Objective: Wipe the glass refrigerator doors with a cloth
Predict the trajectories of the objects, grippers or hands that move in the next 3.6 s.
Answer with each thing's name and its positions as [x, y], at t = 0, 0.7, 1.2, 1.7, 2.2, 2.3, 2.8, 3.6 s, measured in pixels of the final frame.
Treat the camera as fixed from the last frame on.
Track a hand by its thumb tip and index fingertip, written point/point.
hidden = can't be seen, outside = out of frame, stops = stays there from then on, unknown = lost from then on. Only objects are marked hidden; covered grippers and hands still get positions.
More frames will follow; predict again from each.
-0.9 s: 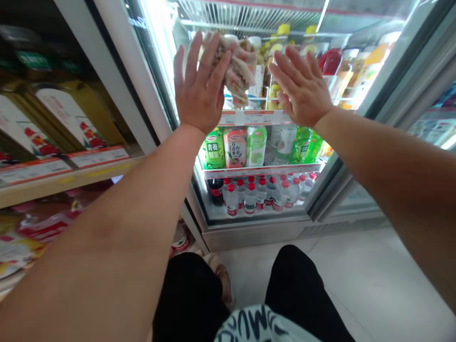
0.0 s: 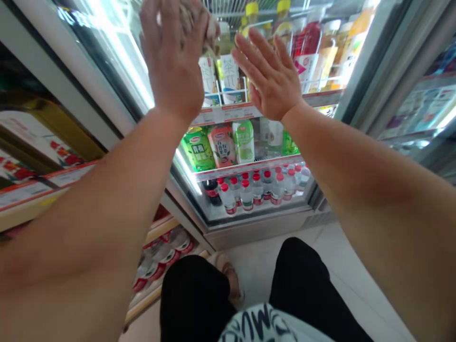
crumpled beige patterned cloth: [191, 25] [195, 55] [192, 50] [194, 59] [197, 68] [172, 31] [166, 26] [155, 19]
left hand: [200, 53]/[199, 5] [214, 78]/[221, 71] [205, 78]/[213, 61] [217, 88]/[233, 55] [206, 86]/[224, 58] [191, 65]/[205, 27] unknown

